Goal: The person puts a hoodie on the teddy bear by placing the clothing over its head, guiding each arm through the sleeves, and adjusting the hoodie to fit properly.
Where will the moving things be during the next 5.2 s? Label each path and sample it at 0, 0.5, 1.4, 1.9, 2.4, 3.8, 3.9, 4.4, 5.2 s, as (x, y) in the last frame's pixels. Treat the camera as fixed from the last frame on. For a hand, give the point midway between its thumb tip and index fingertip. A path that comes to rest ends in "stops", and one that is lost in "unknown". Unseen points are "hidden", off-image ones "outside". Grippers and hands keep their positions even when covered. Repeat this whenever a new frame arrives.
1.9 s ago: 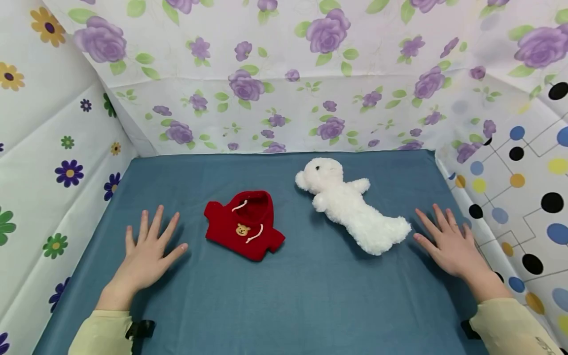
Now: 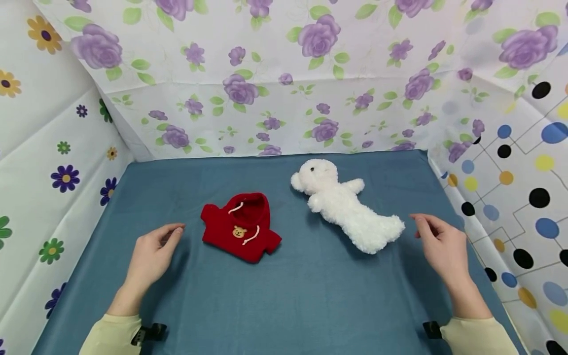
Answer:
small red hoodie: (241, 228) (241, 228) (241, 228) (241, 228) (243, 227) (248, 221) (248, 221) (248, 218) (250, 204)
left hand: (183, 225) (186, 224) (194, 219) (204, 221) (206, 222) (212, 226) (212, 227) (215, 226) (220, 218)
right hand: (408, 214) (382, 224) (300, 242) (270, 253) (258, 255) (267, 234) (265, 234) (269, 227) (269, 202)

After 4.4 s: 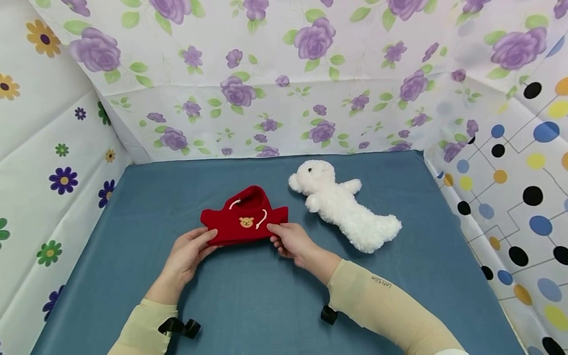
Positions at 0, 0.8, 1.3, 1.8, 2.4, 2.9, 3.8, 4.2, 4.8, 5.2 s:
small red hoodie: (246, 219) (247, 205) (264, 186) (303, 169) (324, 168) (322, 172) (300, 181) stops
white teddy bear: (343, 208) (343, 208) (343, 208) (343, 208) (343, 208) (345, 212) (297, 225) stops
left hand: (213, 227) (218, 219) (239, 209) (284, 194) (318, 187) (316, 193) (271, 192) (267, 196) (262, 197) (267, 203)
right hand: (267, 228) (267, 203) (286, 181) (325, 167) (339, 167) (339, 171) (321, 197) stops

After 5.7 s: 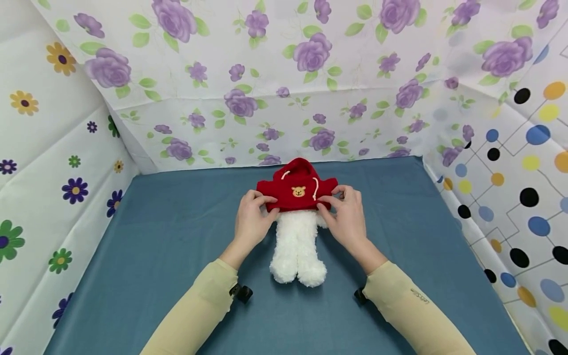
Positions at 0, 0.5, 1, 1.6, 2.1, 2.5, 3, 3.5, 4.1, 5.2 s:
small red hoodie: (298, 187) (298, 188) (299, 190) (302, 185) (300, 179) (302, 174) (298, 165) (295, 168) stops
left hand: (276, 205) (275, 199) (280, 203) (277, 197) (271, 180) (281, 170) (279, 167) (279, 178) (279, 184) (286, 190)
right hand: (315, 202) (313, 198) (312, 205) (320, 193) (314, 188) (314, 167) (308, 161) (309, 172) (315, 180) (306, 189)

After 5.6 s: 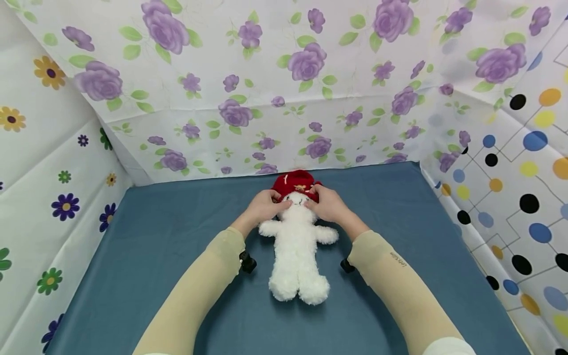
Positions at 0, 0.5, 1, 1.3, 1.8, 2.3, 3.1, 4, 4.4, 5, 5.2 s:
small red hoodie: (296, 183) (296, 183) (296, 185) (295, 186) (295, 189) (298, 189) (292, 194) (293, 199) (293, 201) (295, 213) (293, 213)
left hand: (284, 203) (279, 210) (281, 210) (279, 210) (278, 211) (283, 207) (281, 216) (278, 222) (276, 227) (266, 230) (265, 228)
right hand: (303, 200) (308, 207) (308, 203) (307, 203) (306, 200) (308, 201) (296, 210) (303, 216) (304, 222) (310, 229) (307, 224)

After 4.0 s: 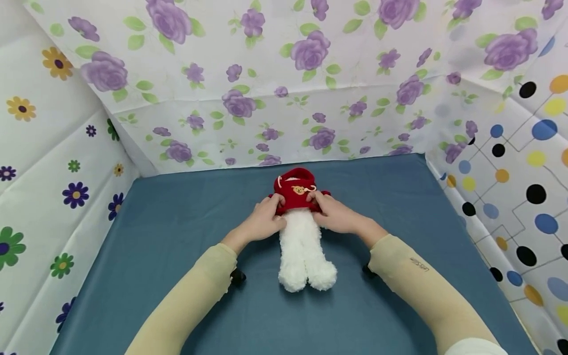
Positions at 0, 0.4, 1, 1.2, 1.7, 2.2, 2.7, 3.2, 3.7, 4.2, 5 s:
small red hoodie: (296, 189) (296, 192) (297, 204) (296, 203) (294, 203) (295, 202) (296, 203) (295, 202) (295, 202) (289, 201) (272, 203)
white teddy bear: (300, 235) (298, 231) (295, 228) (294, 229) (294, 230) (296, 229) (296, 230) (296, 229) (296, 228) (292, 228) (270, 230)
left hand: (281, 212) (279, 217) (269, 220) (269, 218) (264, 210) (269, 211) (278, 213) (278, 220) (277, 219) (272, 216) (252, 212)
right hand: (306, 207) (306, 212) (313, 219) (310, 215) (312, 215) (316, 212) (314, 219) (318, 213) (322, 209) (322, 206) (314, 210)

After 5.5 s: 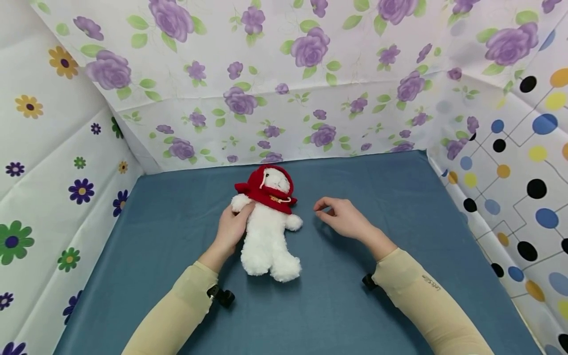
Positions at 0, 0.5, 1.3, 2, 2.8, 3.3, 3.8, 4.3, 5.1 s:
small red hoodie: (266, 194) (253, 180) (301, 179) (295, 179) (294, 182) (295, 184) (297, 188) (296, 192) (298, 197)
white teddy bear: (265, 225) (257, 222) (310, 212) (305, 213) (302, 221) (302, 221) (302, 221) (303, 225) (303, 233)
left hand: (250, 202) (246, 198) (288, 204) (287, 191) (283, 193) (290, 197) (290, 201) (288, 220) (282, 220)
right hand: (311, 211) (311, 211) (328, 205) (303, 191) (297, 195) (298, 192) (300, 212) (306, 218) (307, 222)

